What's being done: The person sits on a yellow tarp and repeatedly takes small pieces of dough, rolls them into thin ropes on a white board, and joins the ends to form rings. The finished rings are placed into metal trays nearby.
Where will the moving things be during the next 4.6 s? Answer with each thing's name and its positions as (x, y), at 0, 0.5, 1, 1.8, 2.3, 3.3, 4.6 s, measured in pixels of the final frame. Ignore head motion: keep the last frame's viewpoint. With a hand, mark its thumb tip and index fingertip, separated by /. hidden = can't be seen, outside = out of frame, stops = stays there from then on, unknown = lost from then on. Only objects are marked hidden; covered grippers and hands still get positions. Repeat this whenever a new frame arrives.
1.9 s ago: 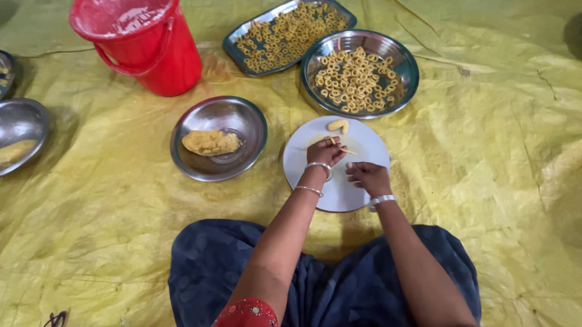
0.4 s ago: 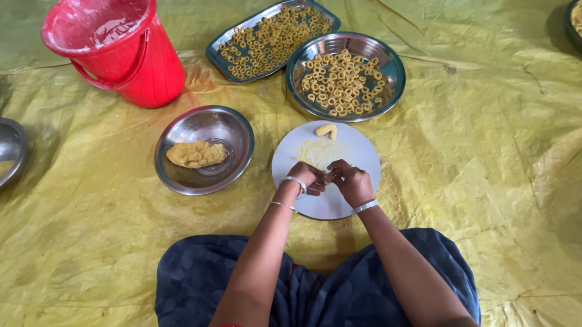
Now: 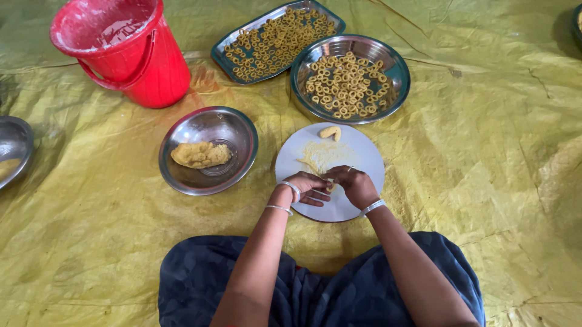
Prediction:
thin dough rope: (312, 167) (314, 169) (317, 171) (319, 174) (320, 172) (328, 171) (325, 181)
left hand: (328, 184)/(329, 187) (324, 182)/(327, 185) (327, 190)/(330, 192) (328, 96)/(326, 85) (339, 192)/(345, 192) (329, 175)/(327, 172) (328, 185)/(329, 191)
right hand: (338, 181)/(327, 176) (347, 179)/(333, 172) (346, 181)/(340, 168) (345, 182)/(344, 173) (341, 183)/(343, 179) (340, 175)/(341, 175) (336, 184)/(328, 176)

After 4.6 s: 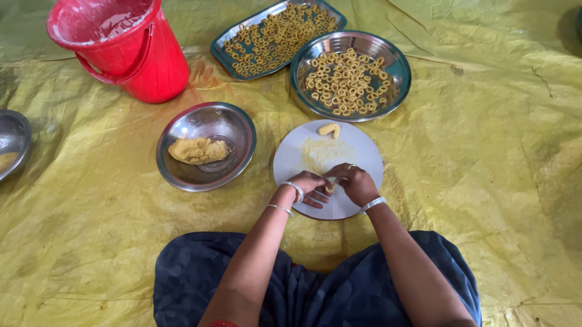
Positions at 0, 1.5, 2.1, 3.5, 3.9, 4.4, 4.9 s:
thin dough rope: (326, 178) (335, 171) (337, 167) (334, 177) (337, 168) (331, 165) (326, 161)
dough ring: (329, 188) (346, 133) hidden hidden hidden hidden hidden
left hand: (329, 182)/(329, 189) (346, 131)/(341, 140) (352, 109)/(352, 114) (303, 169)/(308, 152) (302, 176)/(308, 145) (296, 173)/(289, 135) (298, 171)/(288, 136)
right hand: (337, 181)/(328, 174) (360, 169)/(359, 165) (359, 170)/(358, 164) (305, 210)/(321, 178) (310, 185)/(328, 158) (307, 181)/(324, 156) (317, 173)/(338, 149)

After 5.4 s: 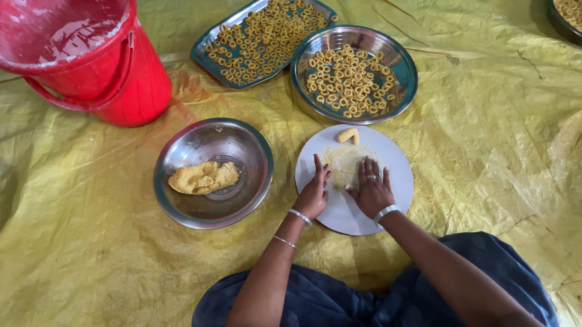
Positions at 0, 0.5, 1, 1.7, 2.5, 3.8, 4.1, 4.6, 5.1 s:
thin dough rope: (347, 172) (350, 172) (356, 177) (361, 175) (362, 187) (373, 188) (375, 189) (375, 195) (381, 181)
dough ring: hidden hidden hidden hidden hidden hidden hidden (371, 200) (364, 183)
left hand: (324, 193)/(314, 154) (325, 191)/(316, 154) (323, 192)/(316, 153) (321, 191)/(315, 154) (363, 196)/(369, 196) (358, 182)/(366, 184) (366, 184)/(365, 182) (369, 195)/(349, 170) (363, 178)/(364, 175)
right hand: (346, 187)/(363, 161) (349, 190)/(365, 161) (358, 197)/(371, 169) (357, 194)/(378, 168) (371, 186)/(373, 180) (383, 191)/(391, 167) (384, 191)/(388, 169) (379, 195)/(373, 191) (385, 180)/(379, 178)

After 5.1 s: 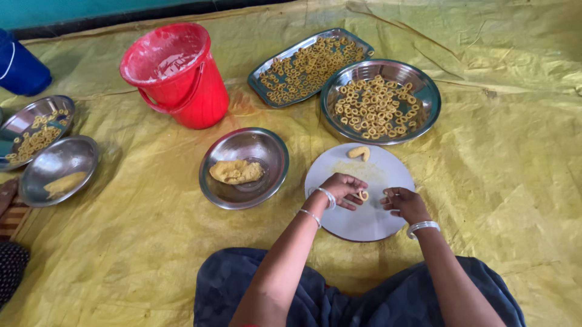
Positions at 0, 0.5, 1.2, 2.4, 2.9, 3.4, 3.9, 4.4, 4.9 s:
thin dough rope: (386, 197) (381, 199) (378, 193) (386, 191) (389, 185) hidden hidden hidden hidden
thick dough log: (360, 152) (360, 152) (360, 152) (360, 152) (360, 152) (380, 175) (357, 193) (347, 154) (347, 154)
left hand: (361, 189)/(365, 187) (368, 191)/(371, 189) (370, 196)/(369, 191) (363, 118)/(365, 118) (358, 154)/(356, 149) (380, 175)/(377, 170) (348, 193)/(361, 188) (347, 168)/(345, 137) (326, 216)/(321, 180)
right hand: (388, 197)/(384, 195) (384, 193)/(381, 193) (376, 199)/(377, 191) (386, 191)/(385, 189) (391, 186)/(388, 185) (387, 182)/(389, 175) (367, 202)/(368, 198) (374, 200)/(380, 187) (360, 202)/(373, 185)

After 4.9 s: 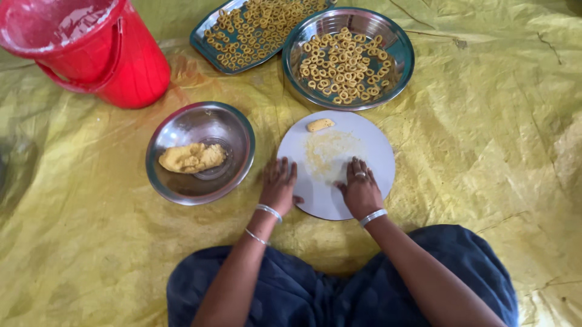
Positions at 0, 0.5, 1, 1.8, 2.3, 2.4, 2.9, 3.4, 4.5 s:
small dough piece: hidden hidden hidden (341, 193) (340, 192) (340, 191) (340, 187) (339, 183) (330, 158)
left hand: (303, 200)/(293, 162) (304, 206)/(289, 168) (292, 182)/(293, 178) (305, 180)/(288, 145) (305, 180)/(288, 145) (305, 181)/(287, 145) (305, 189)/(293, 151) stops
right hand: (338, 183)/(351, 162) (327, 194)/(349, 165) (338, 158)/(363, 134) (314, 209)/(333, 182) (311, 205)/(330, 178) (319, 193)/(335, 168) (315, 203)/(335, 175) (313, 192)/(327, 163) (333, 158)/(325, 153)

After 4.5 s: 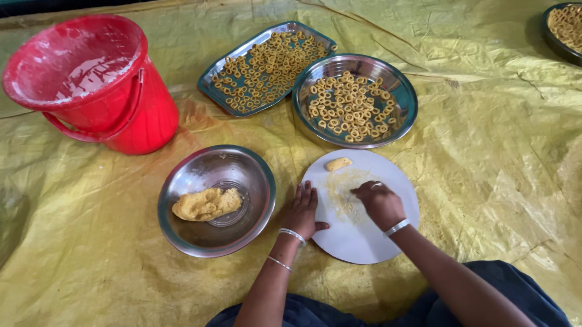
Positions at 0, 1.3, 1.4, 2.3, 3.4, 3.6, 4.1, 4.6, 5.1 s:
small dough piece: (358, 194) hidden hidden (391, 206) hidden hidden hidden (379, 221) (370, 226)
left hand: (328, 227)/(313, 187) (314, 203)/(301, 171) (289, 177)/(260, 153) (331, 232)/(326, 188) (329, 234)/(324, 188) (328, 234)/(324, 188) (328, 234)/(325, 188) (326, 234)/(320, 189) (324, 232)/(318, 187)
right hand: (361, 194)/(353, 189) (360, 222)/(371, 191) (368, 234)/(371, 203) (392, 206)/(390, 198) (362, 178)/(383, 147) (355, 170)/(378, 139) (362, 161)/(380, 136) (347, 238)/(352, 199) (337, 259)/(347, 217)

